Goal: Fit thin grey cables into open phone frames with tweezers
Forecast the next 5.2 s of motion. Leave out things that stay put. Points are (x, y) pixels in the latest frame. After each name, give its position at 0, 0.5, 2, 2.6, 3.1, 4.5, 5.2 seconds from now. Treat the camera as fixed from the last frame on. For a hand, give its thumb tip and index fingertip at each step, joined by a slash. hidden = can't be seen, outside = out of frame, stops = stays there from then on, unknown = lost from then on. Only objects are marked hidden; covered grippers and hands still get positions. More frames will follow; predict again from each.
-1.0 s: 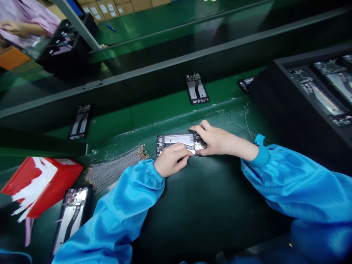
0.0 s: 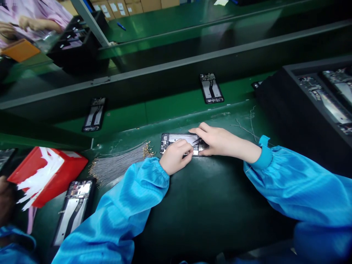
open phone frame: (185, 144) (184, 145) (210, 87) stops
open phone frame: (211, 88) (211, 88) (228, 83) (200, 117) (196, 137) (206, 140) (206, 140)
black tweezers: (197, 142) (195, 145) hidden hidden (194, 165) (196, 132) (194, 138)
left hand: (192, 152)/(192, 155) (191, 151)/(191, 153) (183, 147)/(188, 147) (160, 134)/(164, 136) (149, 146)/(149, 147) (179, 142)/(179, 144) (179, 143)/(179, 146)
right hand: (200, 152)/(190, 132) (200, 151)/(191, 137) (201, 102)/(205, 92) (209, 128)/(213, 113) (187, 160)/(190, 154) (189, 137)/(188, 135) (188, 142)/(185, 140)

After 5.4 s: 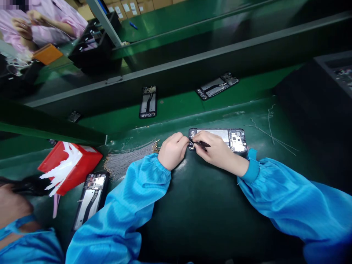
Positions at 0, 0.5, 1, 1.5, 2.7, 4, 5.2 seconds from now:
open phone frame: (218, 142) (217, 141) (196, 145) stops
black tweezers: (202, 144) (261, 127) (242, 150) (247, 151) (231, 142) (215, 144) (214, 142)
left hand: (188, 142)/(188, 145) (190, 152)/(190, 155) (204, 163)/(202, 163) (208, 159)/(206, 159) (205, 154)/(210, 154) (205, 162)/(214, 159) (200, 158)/(208, 158)
right hand: (196, 144)/(193, 144) (249, 131)/(250, 133) (231, 153)/(227, 148) (230, 155)/(231, 153) (225, 147)/(215, 144) (220, 154)/(209, 141) (215, 155)/(210, 140)

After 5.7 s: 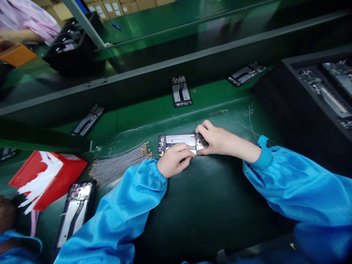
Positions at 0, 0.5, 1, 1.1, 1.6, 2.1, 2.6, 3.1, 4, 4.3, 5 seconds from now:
open phone frame: (183, 144) (183, 145) (182, 145) (182, 145) (182, 145) (184, 146) (207, 91) stops
open phone frame: (181, 91) (181, 91) (181, 91) (181, 91) (181, 91) (181, 91) (201, 81) (203, 110) (202, 141) stops
black tweezers: (200, 139) (195, 140) (192, 144) (192, 144) (191, 145) (199, 145) hidden hidden (193, 142) (192, 136) (190, 135)
left hand: (190, 157)/(196, 158) (190, 155)/(194, 156) (189, 151)/(189, 154) (189, 151)/(189, 154) (188, 154)/(189, 158) (187, 153)/(189, 155) (186, 152)/(188, 153) (150, 142)/(151, 146) (177, 146)/(180, 146) (171, 148)/(176, 147) (173, 147)/(174, 150)
right hand: (199, 151)/(198, 136) (198, 150)/(194, 141) (197, 150)/(194, 142) (197, 150)/(194, 142) (199, 151)/(194, 144) (198, 154)/(196, 141) (191, 98)/(196, 87) (197, 127)/(207, 119) (190, 142)/(190, 145) (184, 140)/(181, 141) (182, 140)/(181, 139)

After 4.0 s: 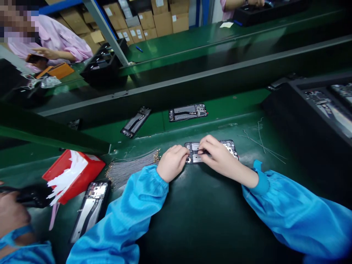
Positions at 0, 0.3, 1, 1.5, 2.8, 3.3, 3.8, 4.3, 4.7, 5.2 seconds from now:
open phone frame: (211, 152) (211, 152) (211, 152) (211, 152) (211, 152) (211, 151) (197, 153) stops
black tweezers: (202, 152) (202, 147) (200, 145) (200, 145) (197, 156) (247, 143) (243, 157) (241, 157) (241, 158) (237, 166)
left hand: (187, 155)/(189, 155) (181, 156)/(185, 155) (182, 156)/(183, 159) (182, 157)/(183, 160) (182, 157)/(183, 160) (191, 167)/(189, 171) (207, 167)/(207, 168) stops
right hand: (200, 152)/(200, 155) (194, 149)/(191, 151) (192, 150)/(191, 148) (192, 151)/(190, 149) (191, 157)/(187, 158) (238, 145)/(238, 148) (231, 160)/(228, 158) (229, 161)/(225, 160) (229, 162)/(225, 161) (227, 166)/(223, 166)

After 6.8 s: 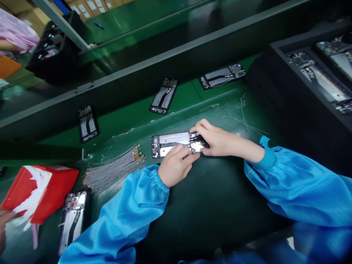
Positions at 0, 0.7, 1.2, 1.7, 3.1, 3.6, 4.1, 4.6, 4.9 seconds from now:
open phone frame: (179, 144) (176, 145) (176, 145) (173, 145) (171, 146) (172, 147) (159, 120) (154, 93) (154, 93)
open phone frame: (164, 96) (164, 96) (164, 96) (164, 96) (164, 96) (164, 96) (164, 96) (199, 79) (201, 79)
black tweezers: (198, 138) (197, 137) (195, 136) (193, 135) (185, 138) (186, 142) (179, 115) hidden hidden
left hand: (191, 159)/(199, 155) (183, 156)/(194, 153) (185, 156)/(193, 153) (184, 157)/(192, 157) (182, 150)/(185, 153) (183, 157)/(186, 159) (181, 154)/(184, 154) (178, 151)/(181, 151) (145, 150)/(145, 145)
right hand: (203, 148)/(190, 134) (201, 149)/(190, 133) (197, 149)/(190, 133) (196, 148)/(190, 132) (193, 147)/(188, 136) (193, 149)/(188, 137) (181, 120)/(178, 109) (193, 96)/(194, 86) (193, 98)/(196, 86)

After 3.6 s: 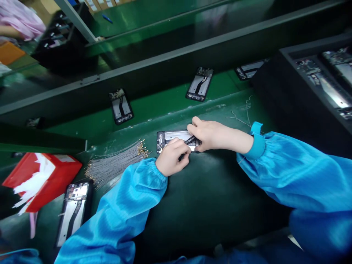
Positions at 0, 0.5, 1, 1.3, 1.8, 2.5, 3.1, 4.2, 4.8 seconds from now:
open phone frame: (181, 142) (168, 115) (166, 88) stops
open phone frame: (200, 84) (200, 84) (208, 79) (210, 79) (215, 77) (202, 117) (200, 139) stops
black tweezers: (191, 140) (185, 113) hidden hidden hidden (186, 134) (187, 149) (192, 140) (192, 141)
left hand: (188, 154)/(190, 156) (186, 151)/(189, 151) (183, 148)/(186, 148) (150, 145)/(150, 140) (151, 151)/(152, 153) (163, 141)/(165, 143) (172, 146)/(174, 149) (175, 153)/(175, 156) (176, 154)/(175, 157)
right hand: (198, 147)/(193, 135) (187, 118)/(184, 107) (200, 95)/(201, 86) (199, 97)/(203, 86) (205, 93)/(206, 84) (187, 134)/(187, 125) (183, 149)/(185, 146) (184, 147)/(182, 146) (184, 147)/(182, 146)

